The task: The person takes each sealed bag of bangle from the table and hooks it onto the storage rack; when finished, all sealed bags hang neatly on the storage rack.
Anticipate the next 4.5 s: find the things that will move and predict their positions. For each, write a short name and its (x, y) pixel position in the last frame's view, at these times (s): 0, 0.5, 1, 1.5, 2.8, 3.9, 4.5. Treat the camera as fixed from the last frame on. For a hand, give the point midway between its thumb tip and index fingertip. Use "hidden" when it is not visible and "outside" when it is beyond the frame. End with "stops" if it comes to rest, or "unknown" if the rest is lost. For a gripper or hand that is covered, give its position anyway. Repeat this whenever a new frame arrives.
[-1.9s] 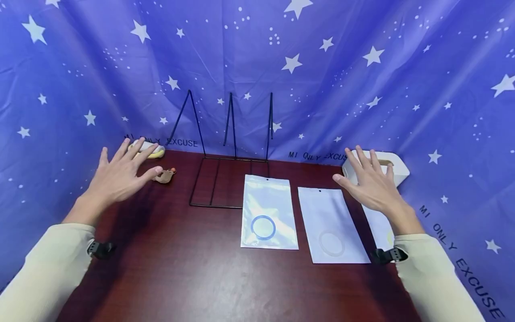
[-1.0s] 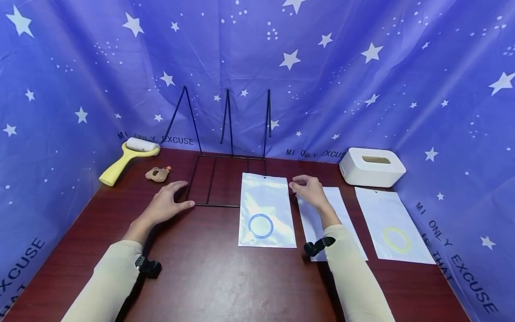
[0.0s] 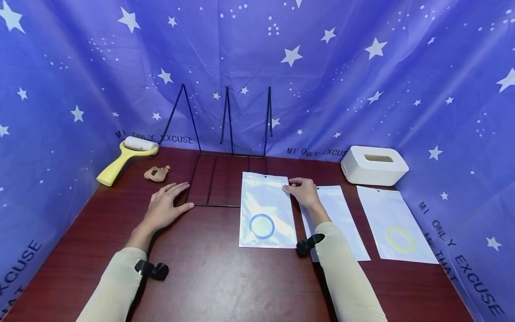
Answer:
sealed bag with blue bangle: (267, 209) (267, 210) (268, 208) (268, 203) (231, 185) (182, 181) (173, 173)
left hand: (193, 194) (193, 195) (193, 195) (192, 194) (201, 201) (163, 201) (156, 192)
right hand: (291, 184) (290, 187) (293, 183) (298, 178) (268, 162) (214, 157) (206, 150)

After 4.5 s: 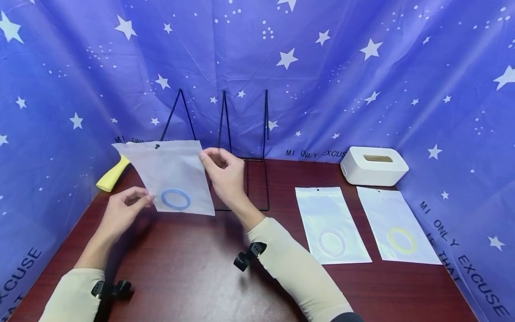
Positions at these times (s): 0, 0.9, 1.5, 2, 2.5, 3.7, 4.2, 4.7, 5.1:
sealed bag with blue bangle: (171, 178) (177, 153) (181, 138) (184, 131) stops
left hand: (155, 197) (161, 171) (162, 155) (167, 148) (164, 148) (190, 197) stops
right hand: (203, 154) (209, 130) (210, 115) (212, 108) (220, 123) (332, 178) (349, 187) (350, 193) (345, 194)

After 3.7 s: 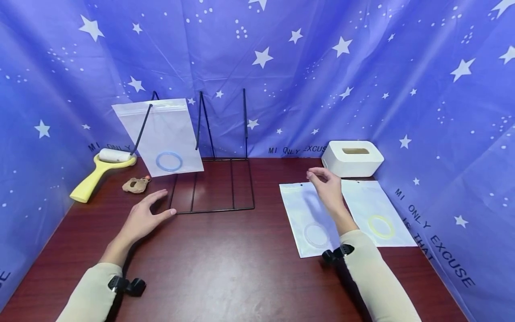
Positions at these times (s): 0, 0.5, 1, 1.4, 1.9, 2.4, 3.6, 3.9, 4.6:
sealed bag with pale pink bangle: (312, 219) (312, 219) (312, 219) (311, 217) (311, 216) (309, 214) (276, 190) (268, 189) (226, 188)
right hand: (313, 172) (330, 180) (332, 185) (327, 187) (327, 189) (329, 183) (315, 163) (303, 162) (260, 158)

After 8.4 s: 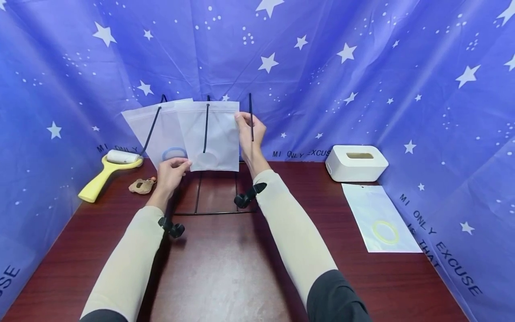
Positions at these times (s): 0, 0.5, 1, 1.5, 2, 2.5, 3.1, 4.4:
sealed bag with yellow bangle: (379, 217) (379, 217) (379, 217) (379, 217) (379, 217) (364, 216) (363, 216) (359, 215)
left hand: (193, 161) (186, 173) (177, 196) (182, 204) stops
right hand: (239, 113) (251, 128) (297, 154) (357, 171) (380, 189) (381, 195) (380, 196) (383, 192)

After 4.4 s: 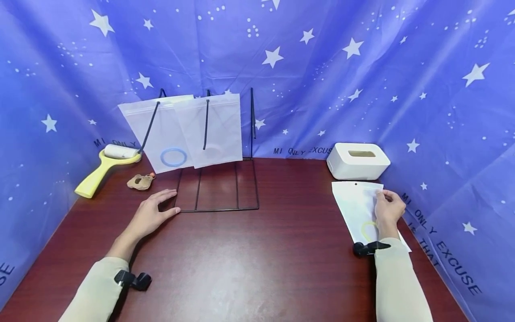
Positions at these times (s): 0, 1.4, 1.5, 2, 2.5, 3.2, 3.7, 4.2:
sealed bag with yellow bangle: (366, 216) (313, 191) (310, 191) (312, 189) (297, 183) (269, 175) (258, 174) (256, 168)
left hand: (179, 201) (179, 201) (179, 201) (180, 200) (214, 199) (239, 207) (232, 211) (229, 203)
right hand: (385, 190) (353, 167) (351, 167) (344, 162) (331, 156) (310, 147) (295, 146) (292, 140)

